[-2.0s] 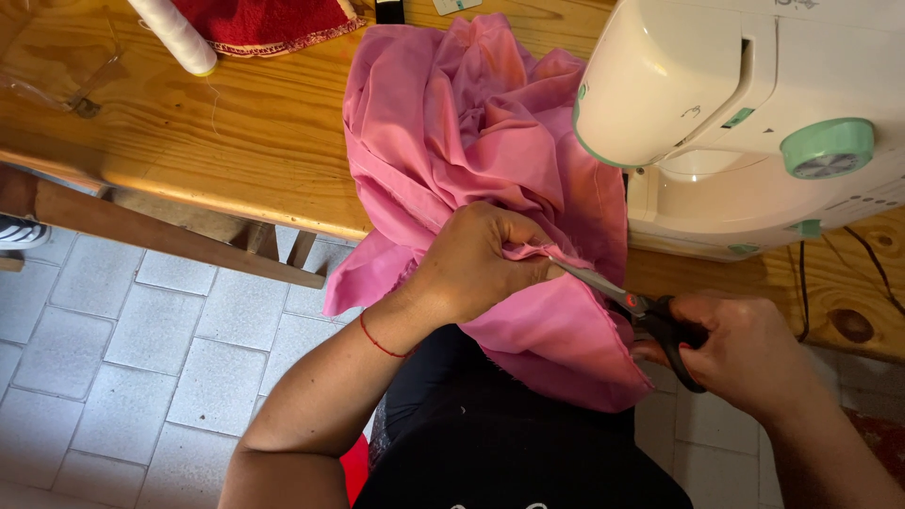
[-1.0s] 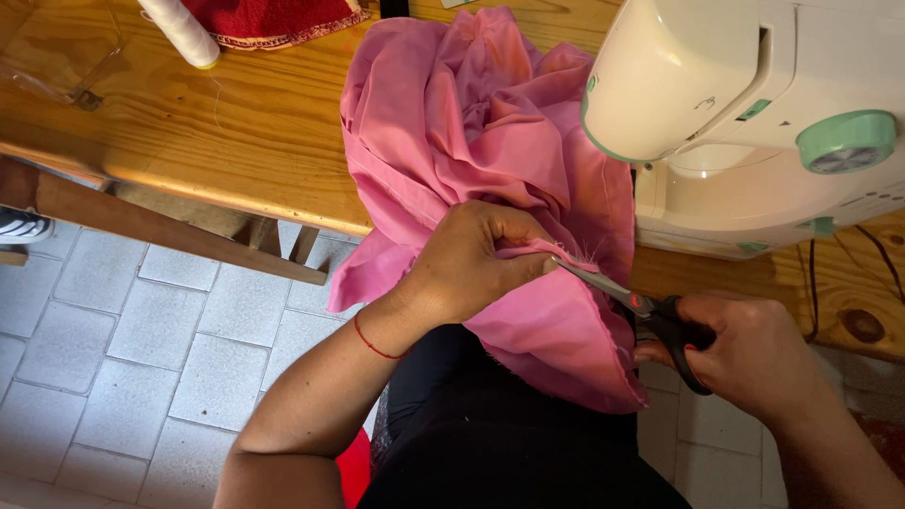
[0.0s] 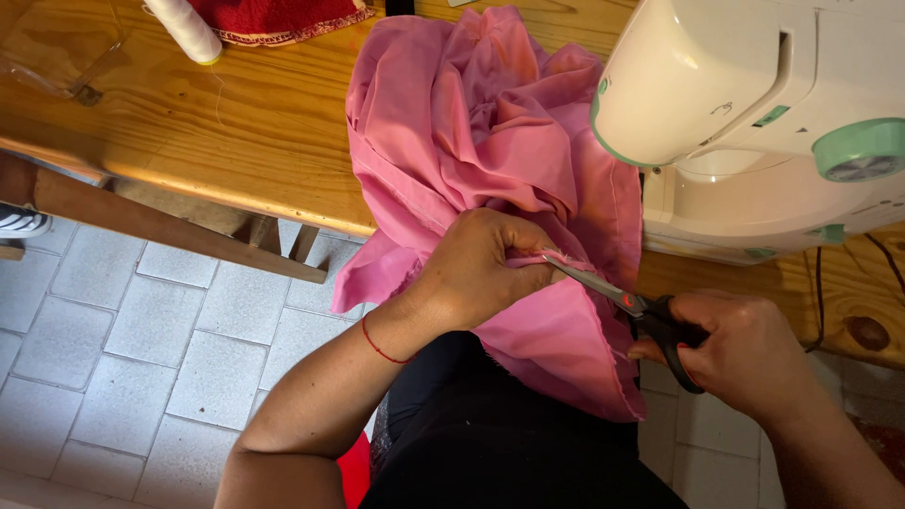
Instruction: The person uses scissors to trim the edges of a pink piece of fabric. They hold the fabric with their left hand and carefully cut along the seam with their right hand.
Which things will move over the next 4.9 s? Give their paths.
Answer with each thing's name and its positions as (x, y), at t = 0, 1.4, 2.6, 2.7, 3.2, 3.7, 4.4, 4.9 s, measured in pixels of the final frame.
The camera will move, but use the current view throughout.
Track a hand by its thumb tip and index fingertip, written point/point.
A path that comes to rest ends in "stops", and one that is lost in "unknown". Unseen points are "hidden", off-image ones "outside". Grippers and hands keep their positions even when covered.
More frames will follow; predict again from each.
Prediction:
black-handled scissors: (632, 303) (662, 309) (644, 297) (645, 296) (642, 296) (653, 297) (657, 305) (649, 302)
pink fabric: (503, 192) (516, 168) (514, 174) (514, 174) (513, 174) (518, 165) (514, 175) (519, 179)
left hand: (560, 271)/(568, 270) (566, 248)/(523, 241) (556, 249)/(540, 253) (557, 250)/(543, 251) (560, 249)/(550, 255) (552, 239)/(542, 241) (568, 262)/(527, 252) (571, 257)/(554, 268)
right hand: (631, 355)/(693, 347) (661, 363)/(710, 354) (641, 348)/(693, 335) (640, 348)/(699, 337) (638, 345)/(690, 334) (646, 346)/(699, 337) (654, 355)/(694, 340) (641, 351)/(696, 341)

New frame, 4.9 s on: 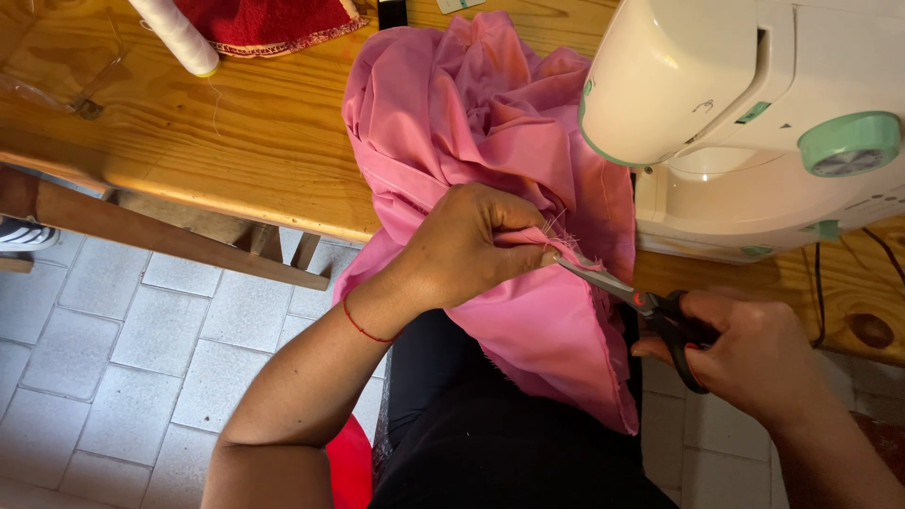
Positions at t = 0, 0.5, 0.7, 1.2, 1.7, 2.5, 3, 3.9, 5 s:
black-handled scissors: (643, 301) (637, 300) (634, 298) (630, 295) (623, 292) (654, 307) (653, 305) (650, 304) (634, 296)
pink fabric: (505, 180) (500, 180) (500, 181) (497, 181) (499, 183) (518, 185) (524, 187) (505, 180) (506, 182)
left hand: (559, 256)/(542, 268) (553, 256)/(534, 271) (552, 258)/(526, 274) (554, 259)/(509, 266) (541, 265)/(558, 268) (498, 231)/(512, 216) (467, 241)/(495, 233) (521, 231)/(505, 236) (536, 246)/(528, 242)
right hand: (637, 350)/(692, 339) (630, 348)/(683, 336) (626, 348)/(688, 338) (621, 345)/(684, 335) (615, 343)/(677, 329) (645, 354)/(691, 341) (644, 354)/(688, 342) (643, 351)/(686, 342) (628, 347)/(682, 333)

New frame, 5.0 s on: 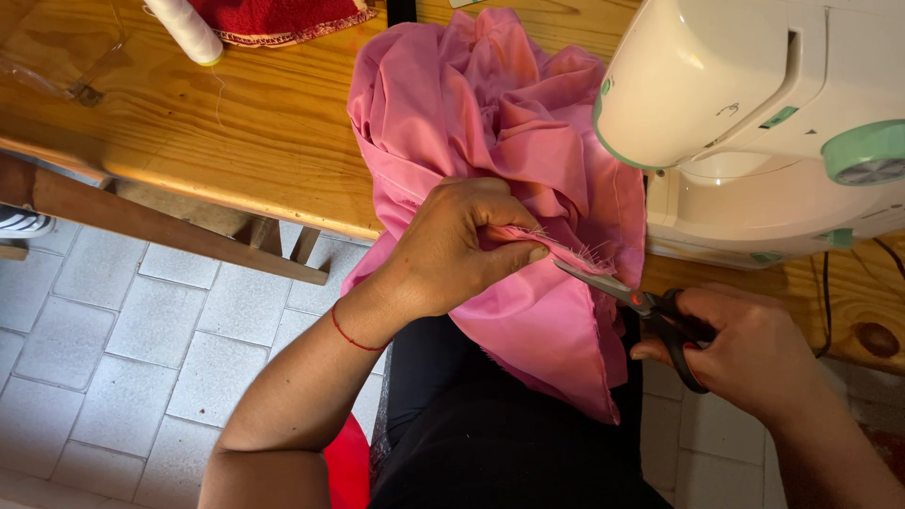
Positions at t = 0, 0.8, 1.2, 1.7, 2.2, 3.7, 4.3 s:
black-handled scissors: (642, 301) (636, 295) (635, 294) (629, 291) (629, 291) (662, 305) (672, 309)
left hand: (549, 250)/(541, 246) (550, 253)/(544, 249) (548, 251)/(541, 249) (545, 255)/(544, 254) (545, 257)/(537, 261) (485, 215)/(511, 202) (507, 219)/(519, 220)
right hand: (635, 353)/(690, 340) (627, 353)/(690, 335) (627, 348)/(691, 332) (620, 341)/(692, 331) (621, 340)/(695, 330) (651, 353)/(711, 349) (661, 357)/(715, 351)

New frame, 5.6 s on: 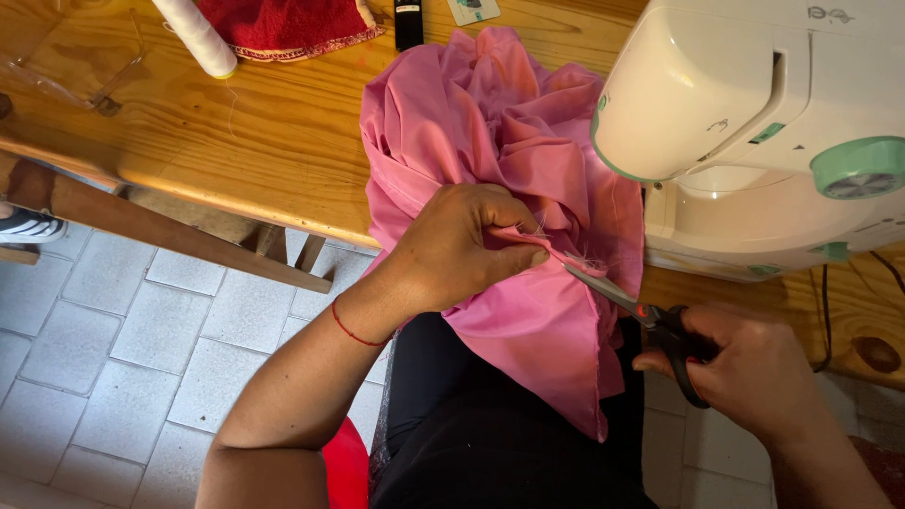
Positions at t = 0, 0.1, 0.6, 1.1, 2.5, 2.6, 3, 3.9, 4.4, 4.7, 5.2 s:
black-handled scissors: (648, 314) (644, 313) (639, 310) (638, 312) (628, 301) (627, 300) (634, 300) (641, 304) (631, 300) (629, 297) (624, 295)
left hand: (548, 256)/(539, 253) (549, 258)/(541, 255) (551, 258)/(546, 256) (553, 261)/(550, 261) (541, 271)/(552, 272) (539, 272)/(552, 271) (533, 250)/(539, 253) (540, 254)/(530, 252) (541, 250)/(535, 252) (540, 251)/(532, 255) (534, 261)/(541, 266)
right hand: (637, 364)/(695, 357) (635, 365)/(695, 356) (631, 364)/(692, 352) (628, 365)/(689, 353) (617, 353)/(689, 339) (616, 349)/(692, 340) (623, 350)/(699, 344) (632, 355)/(694, 347) (625, 351)/(695, 339) (622, 348)/(693, 337) (616, 350)/(693, 335)

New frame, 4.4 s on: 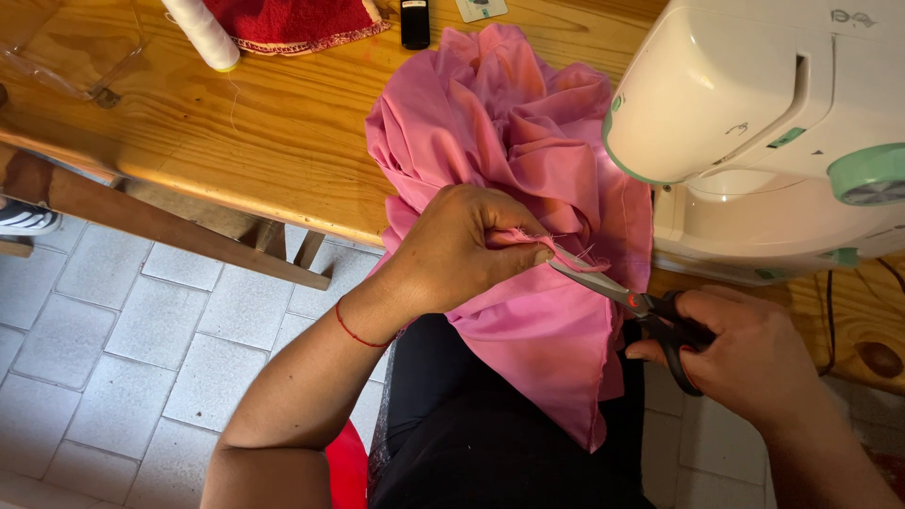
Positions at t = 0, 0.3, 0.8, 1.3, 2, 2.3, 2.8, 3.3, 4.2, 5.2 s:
black-handled scissors: (638, 303) (636, 300) (631, 298) (634, 300) (634, 297) (636, 300) (628, 295) (624, 292) (653, 304) (656, 305)
left hand: (552, 253)/(545, 254) (551, 253)/(542, 257) (544, 263)/(551, 269) (548, 263)/(522, 268) (560, 265)/(558, 261) (549, 256)/(550, 261) (537, 259)/(545, 268) (540, 266)/(544, 272) (491, 215)/(507, 198) (562, 242)/(552, 240)
right hand: (631, 355)/(702, 343) (628, 351)/(700, 341) (622, 353)/(700, 339) (623, 347)/(701, 341) (621, 345)/(702, 341) (623, 349)/(702, 344) (618, 346)/(693, 338) (615, 339)/(686, 332) (634, 353)/(701, 348) (641, 354)/(708, 354)

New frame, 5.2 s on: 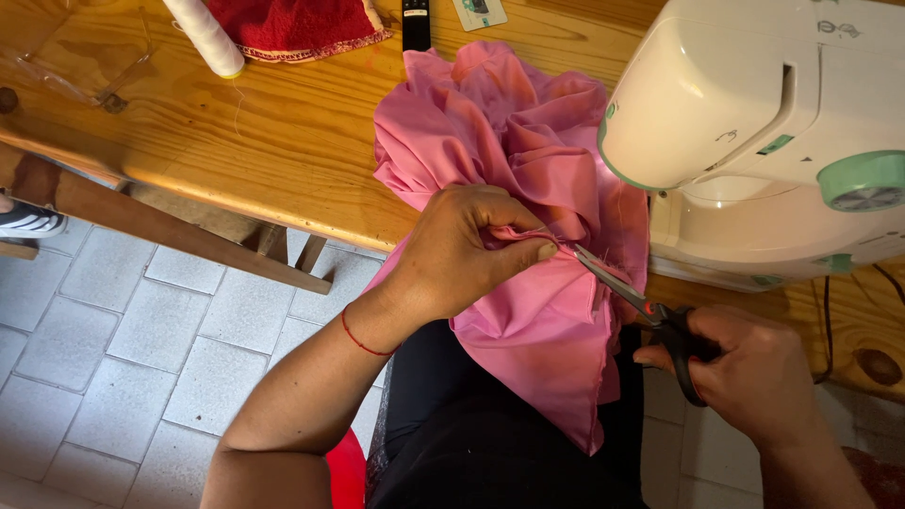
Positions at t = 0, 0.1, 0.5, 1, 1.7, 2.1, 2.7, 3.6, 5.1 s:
black-handled scissors: (653, 311) (653, 310) (648, 312) (638, 308) (641, 310) (635, 304) (637, 303) (625, 295) (650, 303)
pink fabric: (530, 199) (531, 200) (532, 197) (534, 198) (531, 195) (529, 195) (529, 196) (523, 196) (513, 213)
left hand: (558, 248)/(548, 245) (552, 246)/(547, 244) (545, 242)/(544, 243) (550, 248)/(543, 253) (546, 246)/(541, 252) (548, 249)/(544, 253) (550, 252)/(548, 256) (543, 266)/(535, 268) (487, 233)/(481, 221)
right hand: (638, 360)/(705, 360) (638, 359)/(700, 357) (636, 361)/(703, 360) (629, 364)/(698, 351) (629, 361)/(693, 352) (627, 358)/(698, 349) (627, 355)/(702, 347) (614, 348)/(690, 337) (634, 351)/(706, 348)

